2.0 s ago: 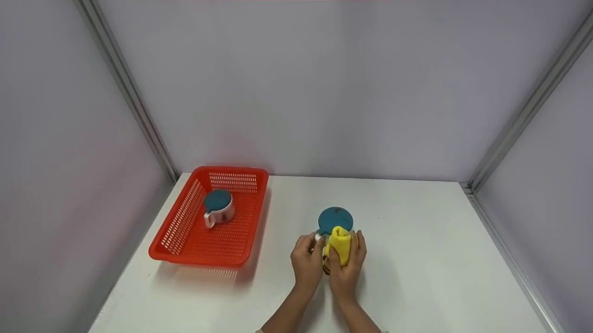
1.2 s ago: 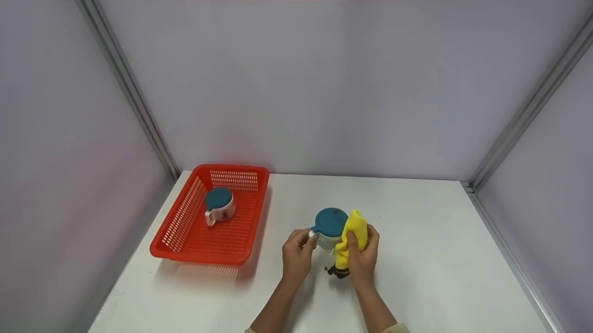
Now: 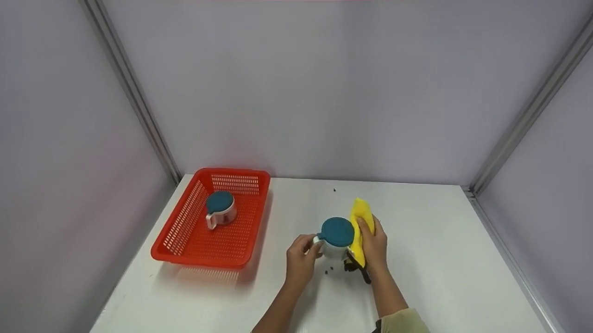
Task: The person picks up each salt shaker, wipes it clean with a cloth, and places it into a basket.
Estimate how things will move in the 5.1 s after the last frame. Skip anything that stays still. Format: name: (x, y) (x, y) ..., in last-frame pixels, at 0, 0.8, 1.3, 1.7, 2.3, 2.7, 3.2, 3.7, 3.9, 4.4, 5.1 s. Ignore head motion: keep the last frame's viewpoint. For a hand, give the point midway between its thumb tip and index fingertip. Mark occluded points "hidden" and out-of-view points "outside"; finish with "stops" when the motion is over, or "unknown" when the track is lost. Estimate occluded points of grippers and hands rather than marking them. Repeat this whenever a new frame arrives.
yellow cloth with dark trim: (359, 234) (354, 240) (349, 244) (350, 244) (363, 240) (366, 238) (365, 237) (363, 240) (363, 241) stops
right hand: (364, 215) (360, 225) (357, 231) (357, 231) (366, 223) (368, 222) (368, 226) (372, 233) (369, 235) (350, 243) (352, 242)

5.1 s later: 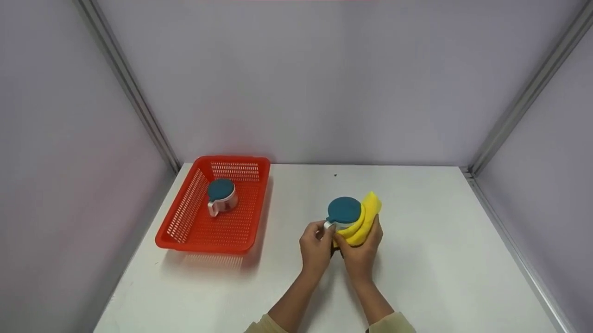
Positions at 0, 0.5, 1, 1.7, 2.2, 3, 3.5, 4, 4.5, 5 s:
yellow cloth with dark trim: (362, 227) (360, 226) (364, 223) (362, 225) (358, 231) (354, 233) (348, 242) (346, 243) (355, 241) (363, 235)
right hand: (354, 225) (353, 228) (359, 222) (357, 223) (353, 224) (348, 226) (344, 230) (343, 234) (354, 229) (361, 224)

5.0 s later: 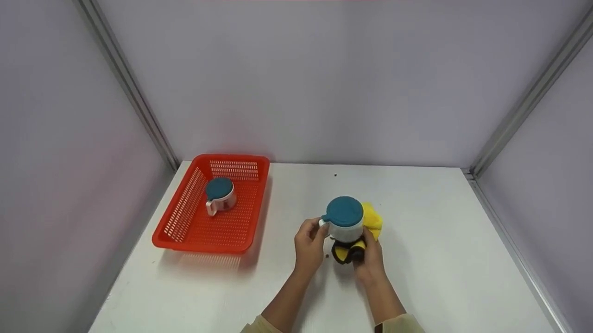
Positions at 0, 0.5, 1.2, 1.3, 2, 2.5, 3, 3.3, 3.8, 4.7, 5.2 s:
yellow cloth with dark trim: (362, 237) (361, 236) (364, 231) (364, 231) (360, 230) (356, 231) (358, 232) (360, 229) (362, 225) stops
right hand: (361, 225) (369, 220) (369, 218) (370, 218) (364, 224) (358, 227) (362, 227) (368, 222) (370, 213) (364, 208) (359, 208)

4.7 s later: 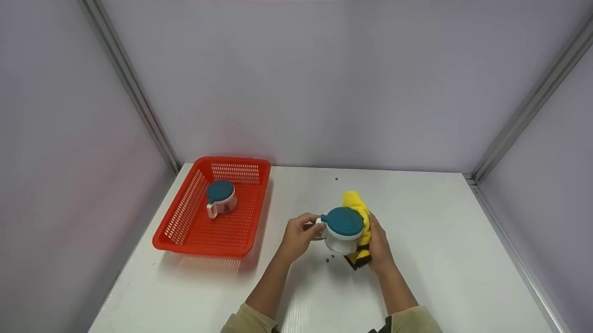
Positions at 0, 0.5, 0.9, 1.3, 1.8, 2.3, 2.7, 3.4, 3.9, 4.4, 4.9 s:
white salt shaker with teal lid: (343, 230) (343, 231) (343, 234) (344, 237) (345, 242) (344, 238) (343, 227) (341, 218) (344, 217) (342, 216) (336, 213)
yellow cloth with dark trim: (363, 229) (365, 228) (365, 229) (363, 225) (356, 222) (362, 223) (363, 222) (362, 223) (366, 221) (364, 219) (355, 218)
right hand: (365, 212) (360, 212) (359, 213) (355, 216) (350, 220) (356, 216) (365, 208) (368, 212) (374, 213) (367, 216) (354, 220)

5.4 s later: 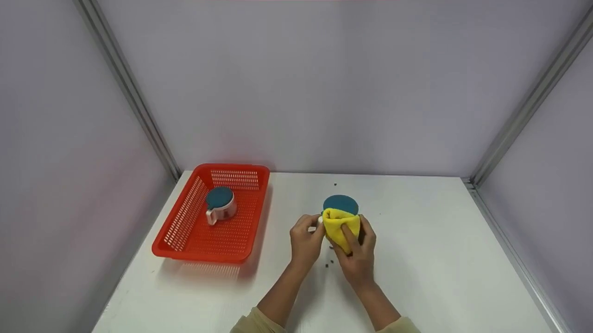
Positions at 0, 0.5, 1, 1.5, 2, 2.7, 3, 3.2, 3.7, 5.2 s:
white salt shaker with teal lid: (340, 209) (335, 210) (337, 209) (341, 210) (339, 209) (335, 208) (338, 211) (340, 213) (345, 218) (347, 225)
yellow cloth with dark trim: (341, 228) (333, 235) (336, 232) (335, 231) (335, 232) (340, 239) (348, 235) (355, 233) (364, 232) (367, 232)
right hand: (336, 234) (332, 239) (334, 237) (334, 235) (333, 237) (342, 235) (357, 227) (364, 223) (372, 220) (372, 222)

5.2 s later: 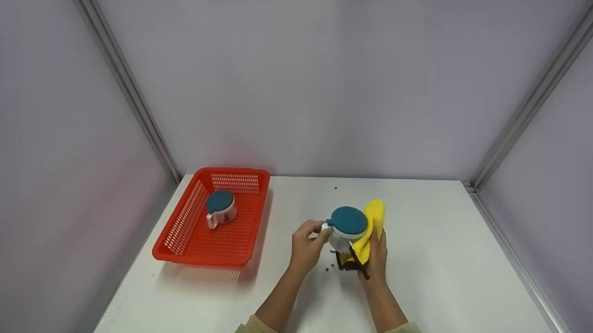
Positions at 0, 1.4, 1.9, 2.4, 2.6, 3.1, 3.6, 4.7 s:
yellow cloth with dark trim: (367, 236) (360, 237) (361, 237) (361, 237) (361, 237) (360, 237) (358, 240) (350, 253)
right hand: (372, 225) (354, 232) (355, 231) (356, 233) (356, 233) (354, 232) (351, 232) (356, 234)

